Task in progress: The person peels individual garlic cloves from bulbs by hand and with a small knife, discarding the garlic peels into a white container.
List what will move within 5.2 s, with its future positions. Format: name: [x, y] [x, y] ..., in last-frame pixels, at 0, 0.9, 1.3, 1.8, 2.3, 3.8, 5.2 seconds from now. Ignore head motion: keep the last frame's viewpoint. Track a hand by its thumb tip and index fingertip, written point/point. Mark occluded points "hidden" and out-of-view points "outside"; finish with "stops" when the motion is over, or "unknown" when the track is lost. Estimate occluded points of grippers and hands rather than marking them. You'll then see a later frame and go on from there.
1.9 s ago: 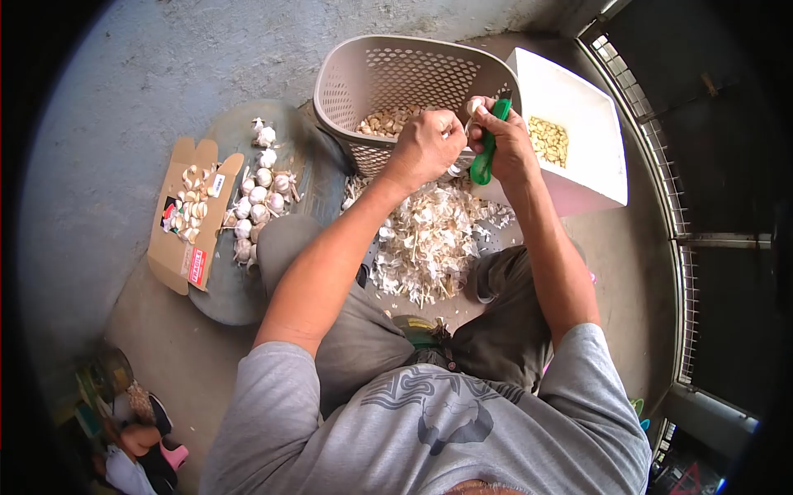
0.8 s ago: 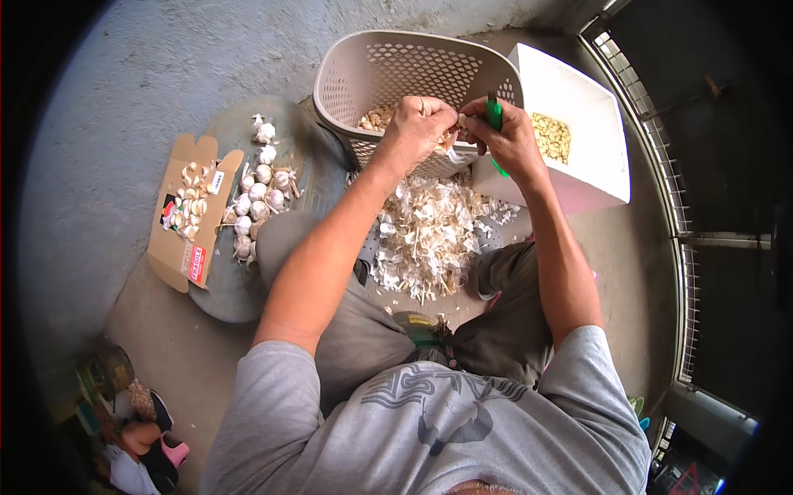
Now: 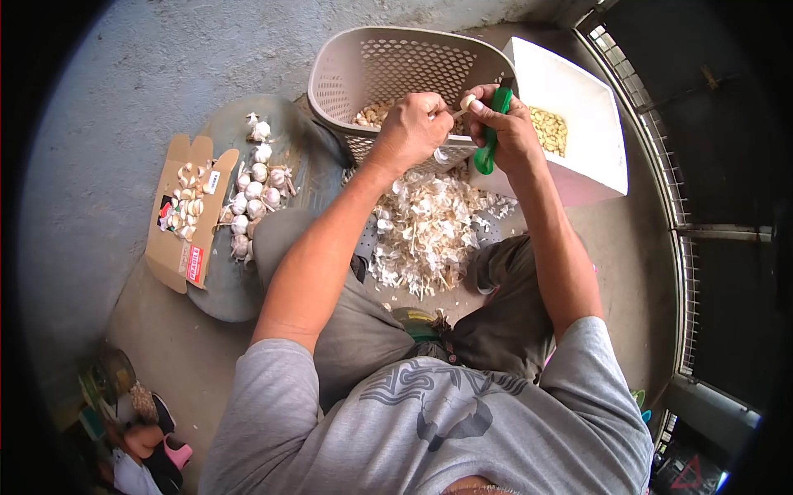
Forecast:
green utility knife: [493, 127] [509, 132] [525, 178] [499, 384] [512, 344] [482, 307] [448, 293]
partial garlic bulb with stem: [439, 134] [442, 163] [415, 163] [390, 320] [423, 333] [433, 294] [404, 288]
garlic clove: [468, 103] [479, 114] [489, 164] [486, 362] [503, 316] [461, 278] hidden
left hand: [444, 117]/[439, 120] [471, 152]/[453, 161] [448, 128]/[445, 141] [381, 308]/[391, 297] [420, 325]/[425, 314] [436, 286]/[440, 283] [396, 263]/[410, 272]
right hand: [472, 101]/[471, 97] [487, 106]/[487, 107] [495, 154]/[498, 154] [499, 364]/[492, 349] [510, 324]/[510, 307] [468, 286]/[463, 274] [434, 300]/[434, 288]

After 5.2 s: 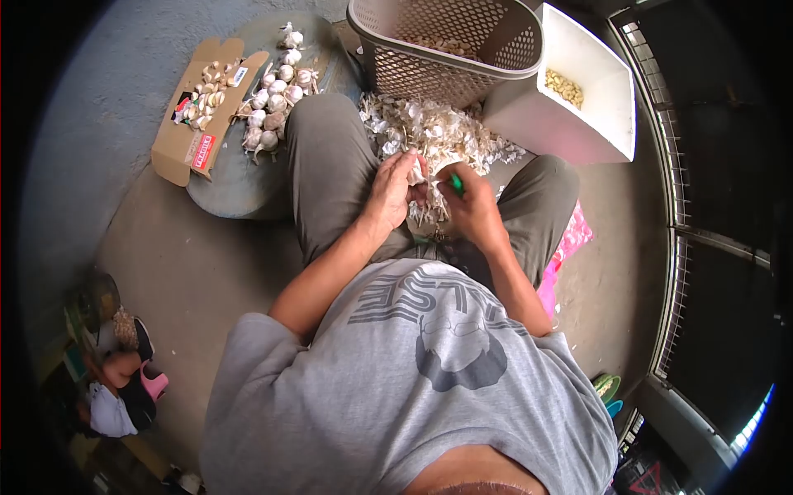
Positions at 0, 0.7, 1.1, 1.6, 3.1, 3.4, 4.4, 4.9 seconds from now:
green utility knife: [457, 186] [470, 186] [463, 181] [456, 179] [437, 205] [442, 212] [473, 181] [469, 193]
left hand: [411, 150]/[423, 162] [425, 157]/[433, 168] [427, 158]/[427, 167] [426, 156]/[429, 167] [398, 153]/[413, 173] [391, 151]/[409, 172] [432, 167]/[433, 173] [441, 172]/[439, 172]
right hand: [443, 191]/[444, 178] [447, 171]/[447, 172] [442, 175]/[448, 175] [434, 175]/[439, 163] [414, 172]/[419, 184] [422, 178]/[424, 190] [450, 166]/[447, 162] [447, 166]/[447, 163]

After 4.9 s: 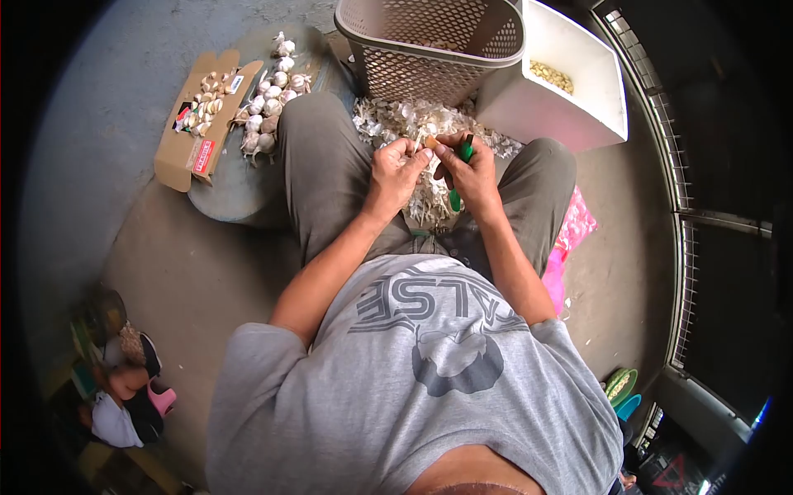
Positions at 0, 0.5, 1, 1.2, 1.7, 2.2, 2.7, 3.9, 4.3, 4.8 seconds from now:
left hand: [431, 152]/[430, 154] [420, 149]/[423, 153] [419, 140]/[427, 149] [415, 141]/[424, 150] [421, 143]/[426, 147] [435, 149]/[431, 148] [430, 146]/[430, 151] [423, 151]/[431, 150] stops
right hand: [436, 146]/[437, 144] [439, 152]/[439, 148] [430, 158]/[434, 152] [424, 160]/[432, 155] [428, 143]/[432, 147] [435, 144]/[435, 148] [432, 147]/[438, 150] stops

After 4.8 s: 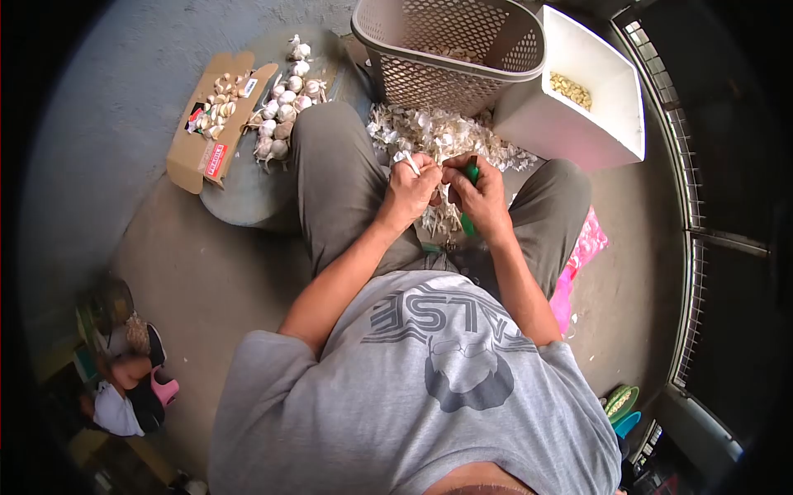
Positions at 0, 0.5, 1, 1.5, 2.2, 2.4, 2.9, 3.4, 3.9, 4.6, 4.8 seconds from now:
green utility knife: [470, 193] [476, 185] [475, 192] [473, 194] [476, 191] [479, 191] [473, 186] [476, 193] [467, 191] [492, 177] [515, 136]
partial garlic bulb with stem: [418, 173] [424, 178] [423, 181] [421, 179] [424, 179] [426, 179] [426, 181] [425, 179] [425, 179] [423, 187] [423, 188]
garlic clove: [444, 167] [450, 157] [448, 168] [446, 164] [445, 167] [446, 170] [445, 170] [450, 168] [444, 163] [457, 156] [494, 53]
left hand: [438, 168]/[439, 175] [445, 161]/[451, 150] [441, 163]/[445, 171] [438, 161]/[441, 171] [445, 167]/[447, 171] [444, 169]/[446, 171] [437, 166]/[440, 172] [447, 170]/[451, 176] [441, 168]/[441, 175] [444, 165]/[448, 165] [438, 163]/[448, 168]
right hand: [447, 170]/[447, 167] [458, 158]/[457, 154] [454, 166]/[450, 160] [449, 166]/[450, 155] [448, 179]/[448, 165] [450, 176]/[452, 170] [446, 175]/[451, 168] [453, 164]/[454, 164] [446, 161]/[445, 158] [461, 155]/[465, 151] [506, 94]/[509, 81]

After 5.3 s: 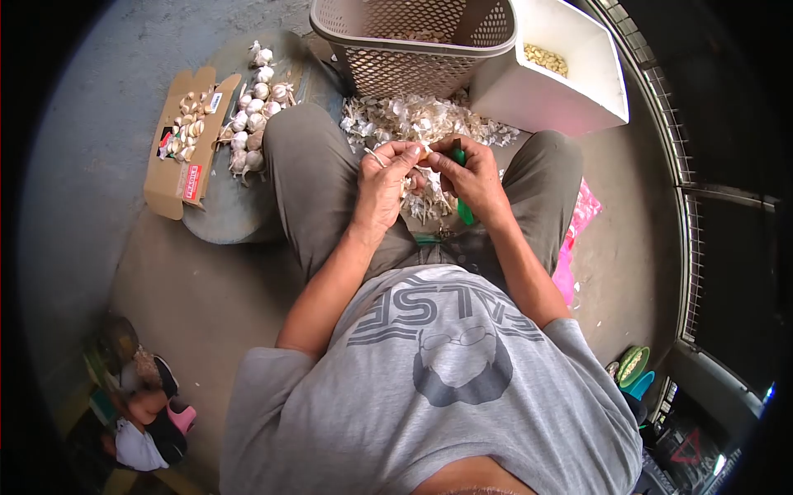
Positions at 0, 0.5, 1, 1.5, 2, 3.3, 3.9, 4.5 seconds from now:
garlic clove: [424, 150] [431, 155] [430, 157] [430, 163] [429, 160] [425, 166] [452, 139] hidden
left hand: [416, 147]/[421, 149] [424, 153]/[425, 156] [437, 171]/[429, 154] [433, 167]/[429, 163] [426, 163]/[431, 157] [415, 157]/[417, 165] [424, 161]/[424, 169] [411, 153]/[417, 158]
right hand: [429, 156]/[430, 153] [443, 149]/[446, 156] [435, 154]/[436, 164] [436, 161]/[433, 154] [440, 149]/[439, 156] [422, 169]/[424, 162] [455, 138]/[450, 141] [418, 157]/[423, 156]

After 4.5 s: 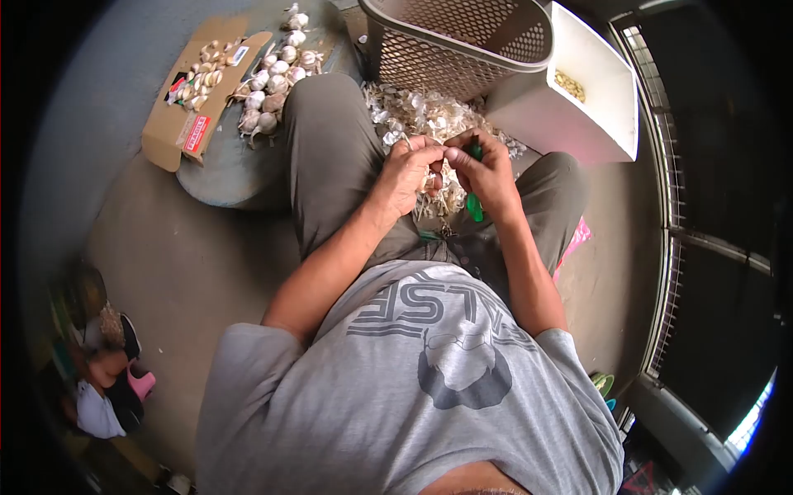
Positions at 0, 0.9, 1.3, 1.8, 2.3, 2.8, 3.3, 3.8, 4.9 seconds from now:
green utility knife: [475, 181] [468, 180] [464, 179] [453, 190] [442, 201] [465, 198] [485, 201] hidden hidden
partial garlic bulb with stem: [425, 170] [428, 169] [432, 172] [424, 164] [410, 153] [435, 159] [434, 161] [426, 149] [420, 171]
left hand: [440, 146]/[444, 153] [438, 137]/[446, 158] [432, 130]/[447, 163] [410, 129]/[436, 159] [384, 118]/[414, 140] [443, 142]/[447, 150] [440, 146]/[443, 156] [418, 125]/[445, 137] [420, 133]/[432, 157]
right hand: [447, 152]/[451, 152] [431, 177]/[436, 164] [443, 163]/[444, 157] [434, 163]/[432, 160] [419, 176]/[426, 154] [464, 149]/[458, 154] [464, 145]/[463, 151] [423, 163]/[431, 139] [421, 168]/[427, 163]

